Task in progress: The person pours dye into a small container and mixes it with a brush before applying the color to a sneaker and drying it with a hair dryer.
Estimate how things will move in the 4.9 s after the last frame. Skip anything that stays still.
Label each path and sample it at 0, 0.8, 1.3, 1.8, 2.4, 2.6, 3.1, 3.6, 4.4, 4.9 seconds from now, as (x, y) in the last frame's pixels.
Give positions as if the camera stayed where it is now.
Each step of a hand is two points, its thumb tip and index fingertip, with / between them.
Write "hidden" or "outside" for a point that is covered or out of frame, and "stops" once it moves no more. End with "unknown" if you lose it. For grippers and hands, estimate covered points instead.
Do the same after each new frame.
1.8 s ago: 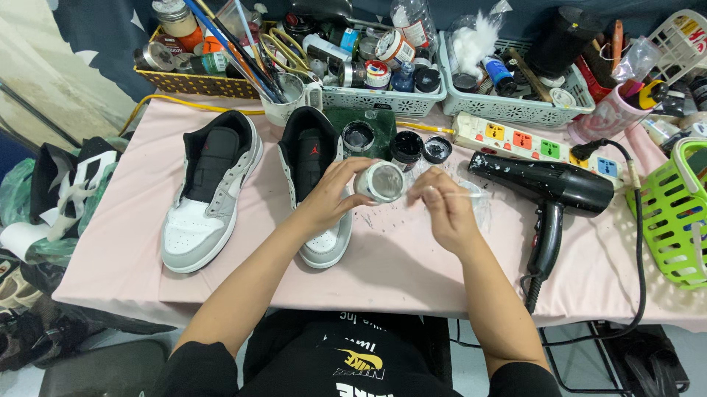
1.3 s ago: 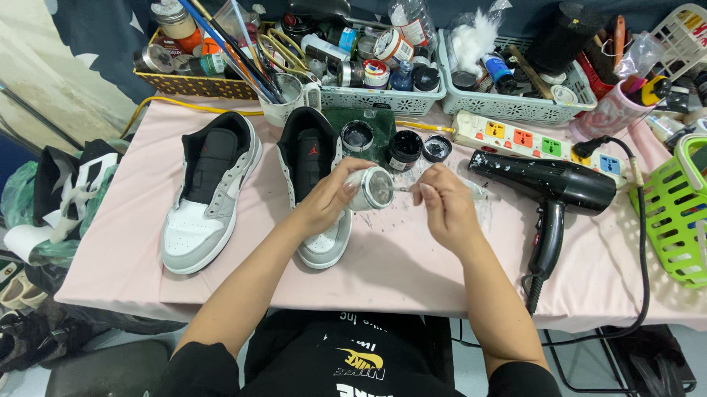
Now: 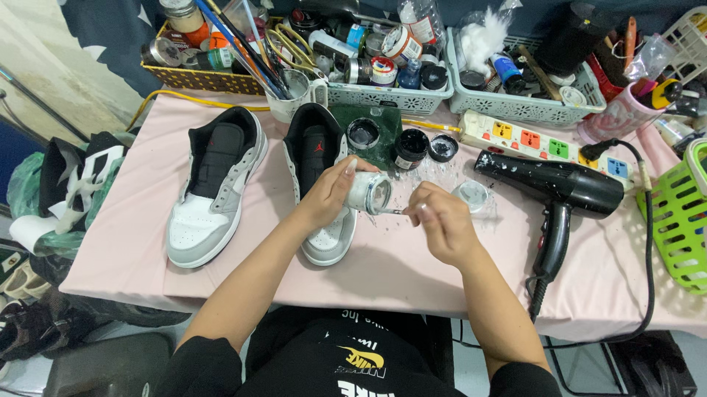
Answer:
small jar of grey paint: (369, 193) (357, 190) (343, 179) (341, 176) (344, 179) (344, 177) (346, 177) stops
thin paintbrush: (429, 214) (425, 210) (388, 183) (389, 195) (377, 186) (380, 188) (383, 186) (396, 187) (401, 193) (395, 192)
left hand: (350, 169)/(373, 175) (331, 157)/(367, 170) (312, 143)/(350, 158) (310, 142)/(348, 155) (310, 145)/(347, 156) (311, 144)/(348, 156) (312, 144)/(349, 156) stops
right hand: (419, 205)/(416, 214) (401, 200)/(403, 202) (360, 185)/(373, 182) (355, 188)/(363, 183) (360, 187)/(368, 181) (362, 188)/(370, 183) (373, 185)/(376, 181) (374, 188)/(382, 182) (373, 195)/(375, 187) (371, 200)/(373, 192)

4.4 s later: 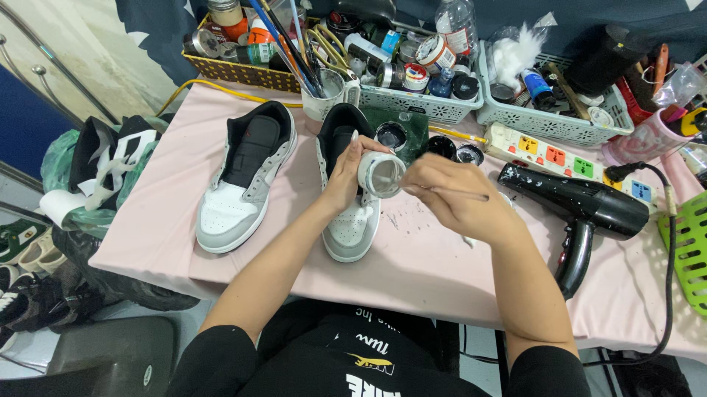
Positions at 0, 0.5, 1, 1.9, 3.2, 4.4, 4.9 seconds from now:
small jar of grey paint: (381, 174) (382, 177) (385, 180) (430, 209) (423, 202) (427, 205) (450, 191)
thin paintbrush: (440, 191) (434, 189) (435, 182) (511, 278) (531, 232) (533, 232) (544, 230)
left hand: (353, 139)/(385, 154) (352, 142)/(387, 156) (354, 145)/(387, 156) (402, 183)/(432, 176) (399, 193)/(413, 178) (419, 199)/(421, 183) (462, 204)/(436, 167)
right hand: (411, 192)/(414, 183) (409, 196)/(412, 188) (412, 186)/(416, 182) (485, 252)/(489, 248) (562, 228)/(539, 232) (557, 226)/(532, 230) (573, 234)/(551, 234)

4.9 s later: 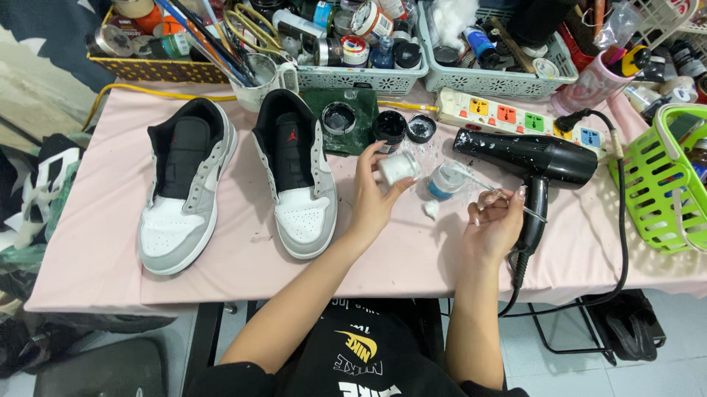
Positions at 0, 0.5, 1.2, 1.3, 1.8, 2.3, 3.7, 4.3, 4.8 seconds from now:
small jar of grey paint: (399, 168) (382, 180) stops
thin paintbrush: (497, 193) (505, 194) (473, 208) (463, 207) (410, 218) (357, 217) (365, 208) (365, 208) (430, 198)
grey and white sneaker: (296, 174) (296, 174) (290, 175) (284, 174) (283, 179) stops
left hand: (412, 180)/(380, 145) (392, 210)/(363, 153) (293, 150)/(269, 127) (284, 151)/(262, 129) (278, 166)/(262, 140) (278, 169)/(264, 142) (276, 168)/(262, 141) (274, 168)/(261, 142) (268, 162)/(257, 140)
right hand: (525, 193)/(505, 197) (532, 200)/(513, 195) (477, 208)/(478, 208) (468, 210)/(469, 212) (403, 216)/(408, 215) (346, 217)/(350, 212) (347, 211)/(351, 206) (353, 207)/(357, 203) (414, 192)/(426, 192)

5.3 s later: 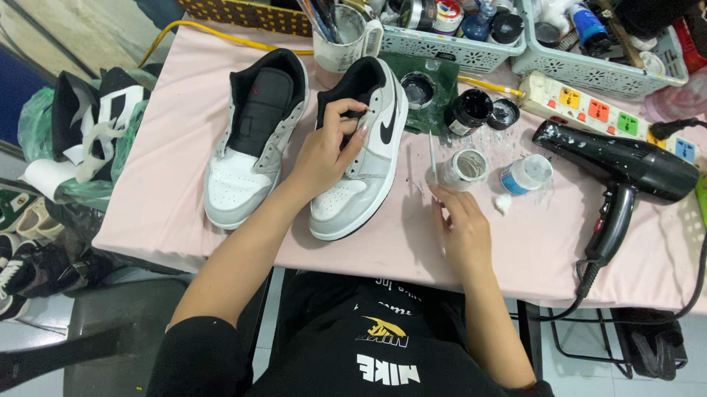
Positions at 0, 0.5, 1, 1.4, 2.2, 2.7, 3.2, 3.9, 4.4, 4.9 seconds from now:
thin paintbrush: (435, 182) (424, 167) stops
black hair dryer: (624, 164) (624, 164) (624, 168) (647, 136) (574, 157) (574, 178) (584, 186) (588, 208) (592, 213) (596, 240)
left hand: (363, 132)/(356, 108) (361, 134)/(353, 110) (362, 131)/(355, 111) (347, 129)/(339, 105) (357, 134)/(351, 108) (355, 132)/(349, 108) (356, 132)/(351, 107) (354, 130)/(349, 106) stops
right hand: (437, 208)/(433, 191) (449, 199)/(450, 175) (593, 211)/(624, 216) (602, 205)/(627, 194) (556, 212)/(578, 206) (537, 217)/(570, 211) (548, 218)/(583, 215) (569, 224)/(655, 215) (574, 229)/(666, 225) (591, 226)/(668, 213)

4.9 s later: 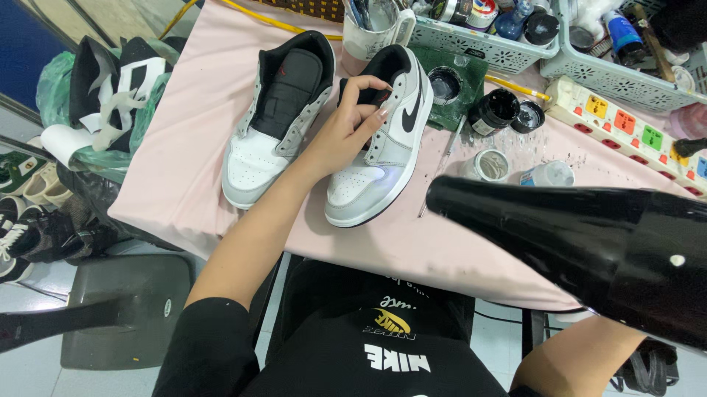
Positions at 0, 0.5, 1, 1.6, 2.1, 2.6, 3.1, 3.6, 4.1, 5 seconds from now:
grey and white sneaker: (379, 138) (380, 137) (383, 139) (377, 134) (378, 136) (380, 139) (380, 133) (393, 113) (387, 114) (392, 138)
black hair dryer: (622, 250) (613, 243) (593, 243) (606, 252) (613, 249) (590, 226) (616, 243) (626, 293) (616, 279) (647, 181)
left hand: (384, 114)/(383, 88) (387, 118)/(383, 90) (396, 130)/(393, 96) (387, 117)/(375, 73) (388, 118)/(384, 86) (393, 125)/(388, 91) (386, 110)/(393, 105) (401, 115)/(398, 106) (401, 107)/(393, 109) (401, 119)/(403, 119)
right hand: (619, 236)/(703, 230) (609, 238)/(682, 223) (607, 234)/(678, 217) (610, 252)/(676, 243) (605, 252)/(659, 233) (577, 215)/(677, 191) (601, 243)/(683, 243) (629, 255)/(693, 256) (632, 253)/(672, 255) (625, 222)/(646, 227)

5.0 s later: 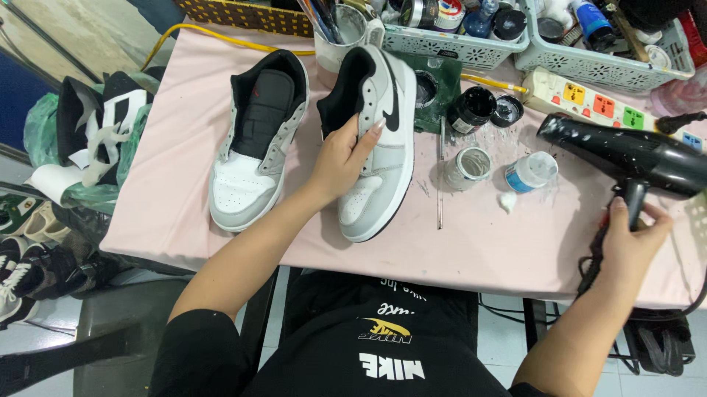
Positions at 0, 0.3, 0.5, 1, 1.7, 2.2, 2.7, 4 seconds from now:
grey and white sneaker: (370, 144) (370, 146) (373, 146) (373, 142) (377, 153) (380, 148) (388, 146) (396, 136)
grey and white sneaker: (257, 140) (257, 140) (257, 140) (257, 140) (257, 140) (257, 140) (257, 140) (300, 132)
left hand: (376, 126)/(379, 125) (375, 122)/(378, 120) (384, 133)/(382, 110) (377, 140)/(376, 123) (367, 126)/(369, 96) (379, 183)/(339, 129) (276, 145)/(218, 107) (252, 149)/(275, 161)
right hand: (619, 204)/(642, 207) (637, 204)/(656, 197) (532, 204)/(538, 201) (398, 225)/(406, 188) (415, 203)/(374, 182) (437, 196)/(395, 171) (424, 205)/(389, 171) (425, 222)/(392, 184)

